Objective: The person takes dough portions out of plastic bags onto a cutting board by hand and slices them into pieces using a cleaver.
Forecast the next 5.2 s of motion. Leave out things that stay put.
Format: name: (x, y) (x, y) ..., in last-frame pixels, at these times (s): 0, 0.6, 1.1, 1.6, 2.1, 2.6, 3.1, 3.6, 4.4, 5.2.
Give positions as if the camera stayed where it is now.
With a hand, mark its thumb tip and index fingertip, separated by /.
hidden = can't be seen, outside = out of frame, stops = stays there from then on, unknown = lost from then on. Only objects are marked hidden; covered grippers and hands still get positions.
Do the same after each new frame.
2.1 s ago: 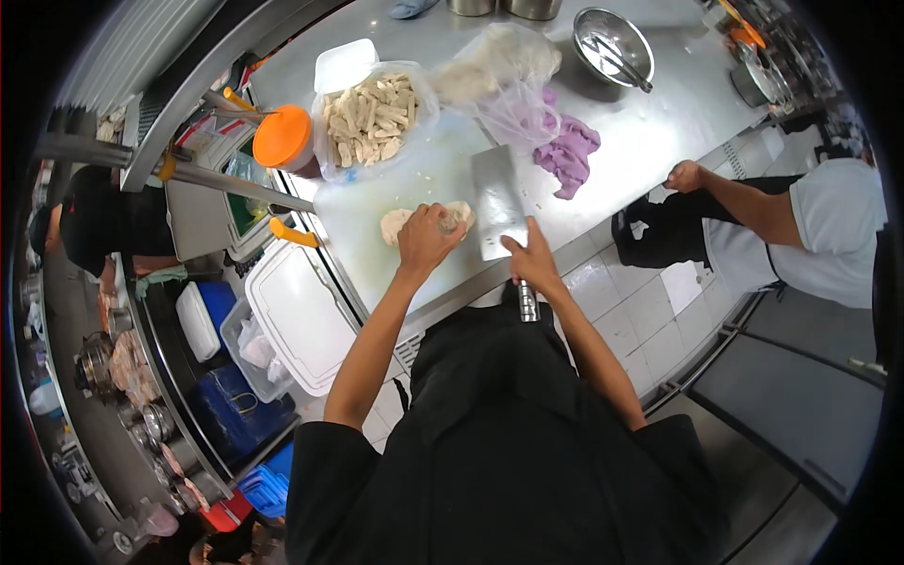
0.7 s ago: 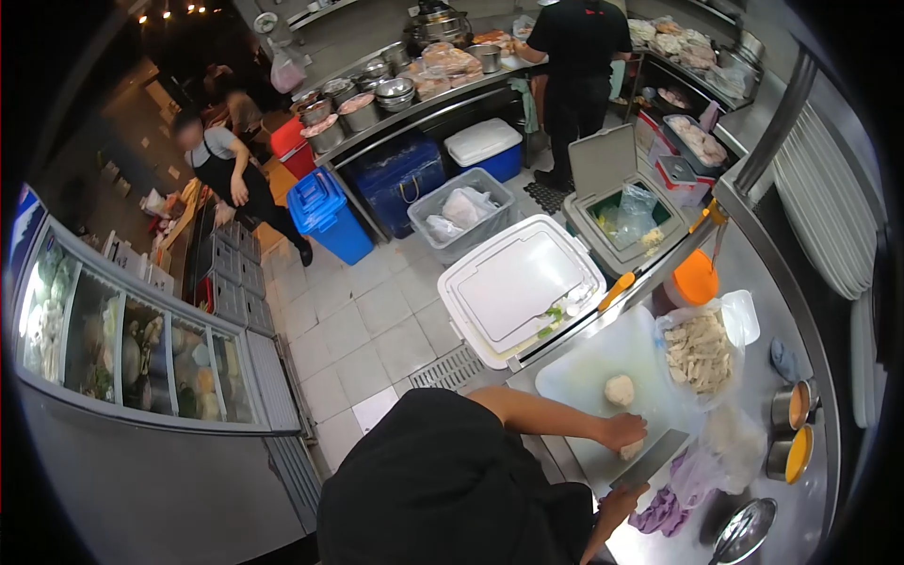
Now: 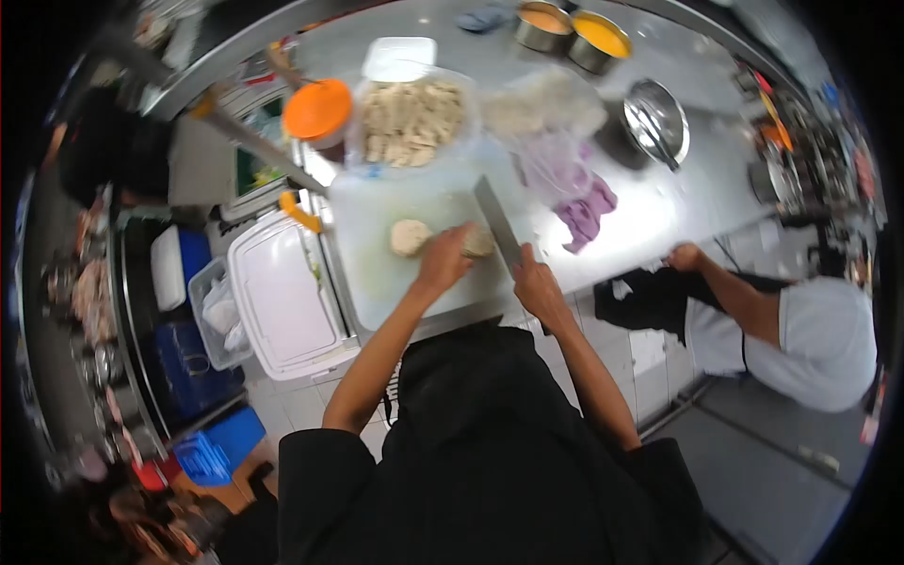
steel cleaver: (500, 229) (501, 253) (493, 250) (487, 251) (481, 248) (500, 245) (546, 276) (479, 232) (517, 265) (518, 223)
pale dough portion: (476, 242) (485, 236) (480, 237) (474, 238) (470, 231) (475, 227) (475, 227) (480, 160) hidden hidden
left hand: (472, 256)/(474, 226) (475, 242)/(478, 227) (472, 235)/(473, 230) (464, 236)/(466, 231) (456, 241)/(456, 236) (452, 227)/(457, 229) (480, 220)/(470, 207) (485, 171)/(469, 145) (415, 207)/(397, 188) (432, 227)/(423, 210)
right hand: (520, 268)/(526, 246) (525, 309)/(522, 289) (517, 298)/(518, 285) (510, 297)/(511, 281) (506, 298)/(507, 285) (508, 277)/(518, 262) (538, 295)/(549, 288) (474, 242)/(495, 225) (522, 299)/(535, 286) (515, 264)/(525, 240)

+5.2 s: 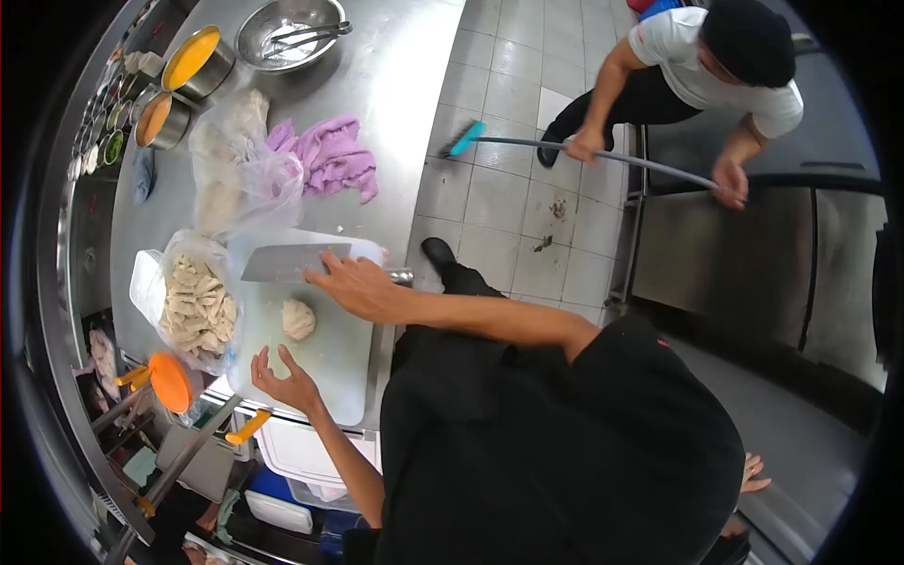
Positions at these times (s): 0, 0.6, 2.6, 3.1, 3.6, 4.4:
steel cleaver: (302, 263) (289, 280) stops
left hand: (280, 346)/(264, 346) (301, 404)/(285, 400) (383, 563)/(382, 558) (321, 519)/(317, 513) outside unknown
right hand: (339, 286)/(317, 269) (379, 335)/(368, 322) (454, 497)/(458, 494) (440, 496)/(441, 494) (417, 500)/(417, 497) (371, 507)/(371, 506)

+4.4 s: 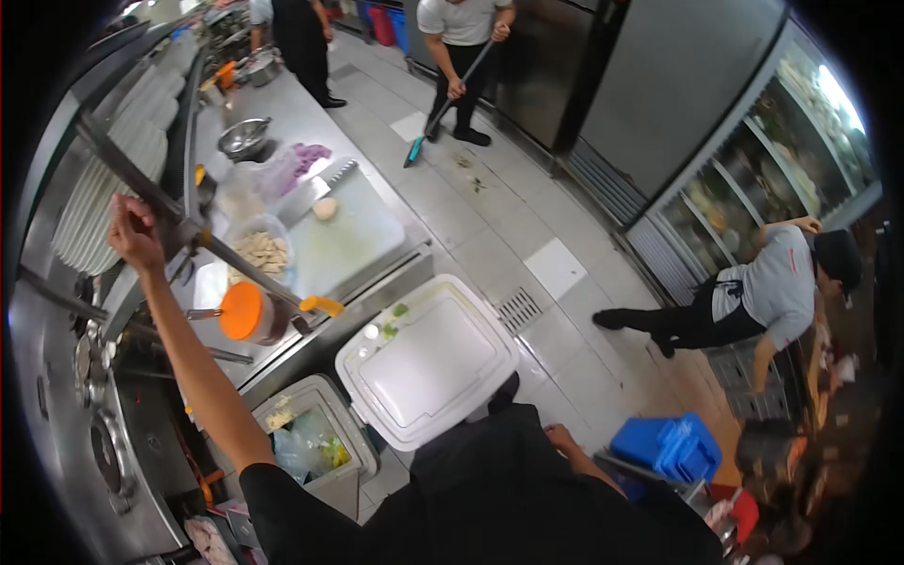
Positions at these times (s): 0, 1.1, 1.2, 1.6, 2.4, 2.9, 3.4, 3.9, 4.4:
left hand: (118, 194)/(140, 210) (138, 179)/(150, 190) (138, 178)/(149, 191) (140, 177)/(150, 193) (140, 176)/(154, 190) (139, 178)/(152, 175) (139, 177)/(153, 196) (142, 178)/(153, 177) (140, 178)/(154, 182)
right hand: (541, 427)/(543, 430) (534, 475)/(533, 470) (531, 475)/(532, 472) stops

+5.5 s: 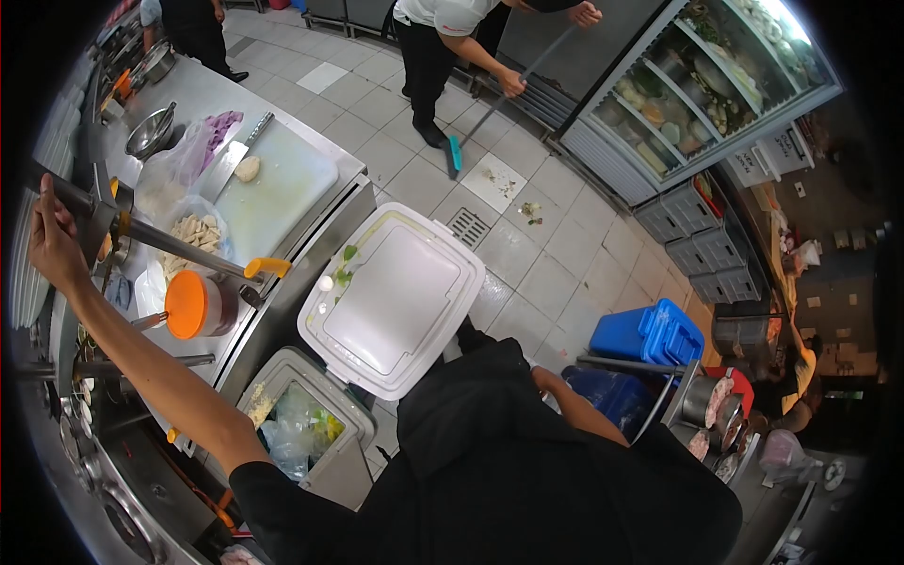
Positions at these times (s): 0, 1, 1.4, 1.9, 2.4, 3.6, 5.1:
steel cleaver: (227, 165) (227, 165) (227, 165) (227, 165) (227, 165) (225, 176) (228, 127)
left hand: (50, 185)/(62, 183) (303, 120)/(306, 117) (546, 251)/(532, 241) (483, 183)/(464, 178) (424, 93)/(411, 96) (261, 147)/(260, 158) (261, 164)/(239, 168)
right hand: (519, 385)/(518, 378) (549, 354)/(551, 357) (578, 313)/(574, 318) (571, 230)/(570, 234) (526, 147)/(528, 150) (253, 154)/(232, 162) (243, 108)/(236, 112)

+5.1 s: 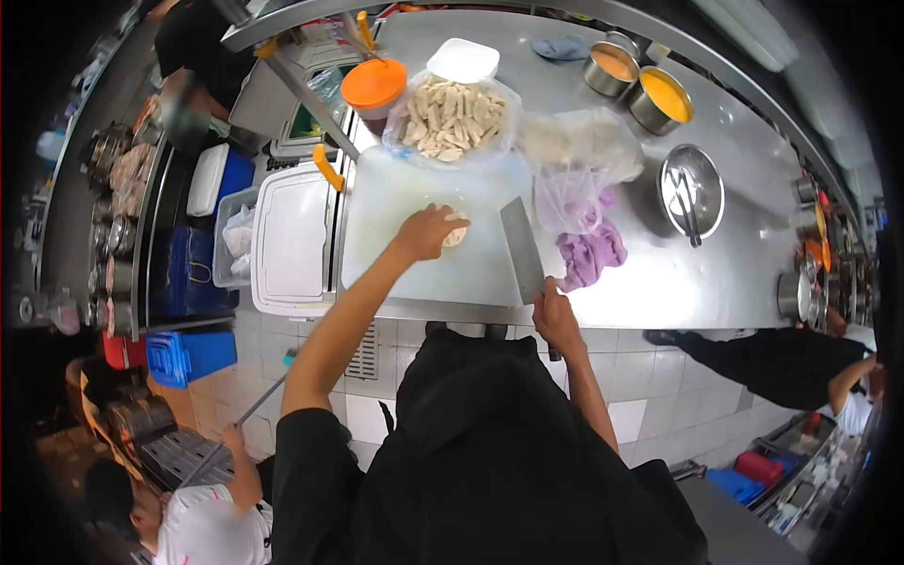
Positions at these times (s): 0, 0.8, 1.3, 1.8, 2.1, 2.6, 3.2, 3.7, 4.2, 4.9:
steel cleaver: (524, 256) (536, 289) (528, 285) (524, 277) (516, 274) (502, 269) (495, 264) (492, 265) (485, 258) (464, 243)
pale dough portion: (452, 230) (482, 273) (482, 274) (481, 274) (479, 274) (478, 273) (475, 273) (472, 272) (467, 268) (455, 260)
left hand: (439, 249)/(468, 228) (481, 283)/(475, 267) (483, 281)/(478, 270) (481, 281)/(478, 271) (481, 281)/(478, 272) (479, 279)/(476, 271) (465, 276)/(466, 275) (464, 276)/(464, 274) (461, 270)/(457, 263) (445, 264)/(444, 257)
right hand: (537, 294)/(546, 285) (542, 313)/(541, 314) (535, 311)/(534, 307) (534, 301)/(535, 293) (528, 296)/(531, 286) (512, 292)/(518, 281) (502, 290)/(510, 280) (490, 290)/(501, 285) (477, 292)/(494, 287) (448, 290)/(467, 272)

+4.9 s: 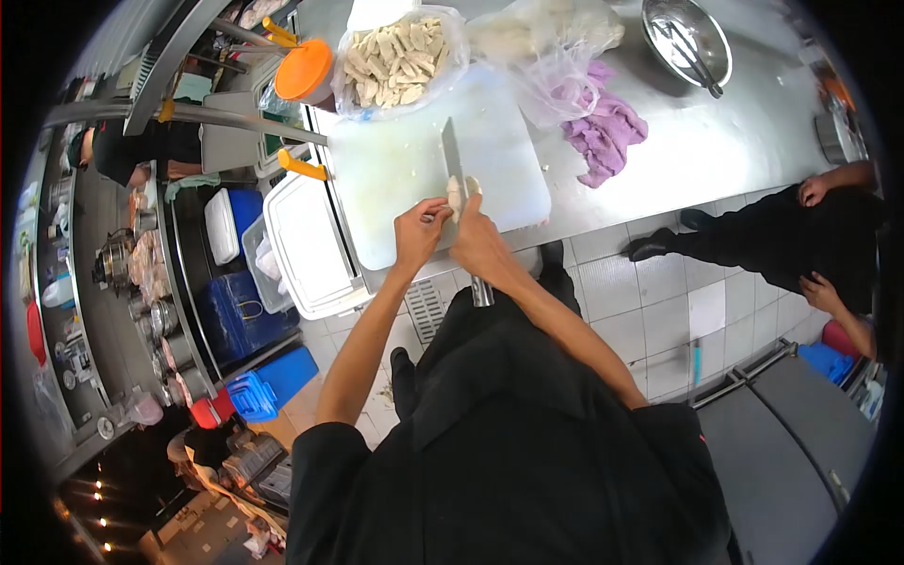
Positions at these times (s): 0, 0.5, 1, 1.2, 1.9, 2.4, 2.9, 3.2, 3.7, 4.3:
steel cleaver: (455, 175) (440, 162) (502, 163) (487, 166) (476, 180) (470, 175) (462, 183) (456, 183) (454, 193) (539, 176)
pale dough portion: (460, 196) (452, 192) (462, 194) (460, 183) (462, 183) (460, 183) (455, 182) (452, 185) (457, 177) (453, 176)
left hand: (448, 205)/(446, 198) (445, 195)/(435, 194) (476, 206)/(450, 187) (469, 197)/(451, 175) (459, 185)/(453, 169) (452, 186)/(449, 179) (442, 189)/(443, 186) (440, 191)/(440, 188) (435, 193)/(434, 190) (434, 193)/(418, 185)
right hand: (461, 231)/(474, 204) (452, 215)/(461, 195) (538, 203)/(537, 180) (524, 203)/(519, 182) (536, 220)/(521, 201) (521, 204)/(509, 186) (516, 216)/(503, 196) (508, 212)/(496, 194) (507, 227)/(495, 207) (549, 200)/(558, 187)

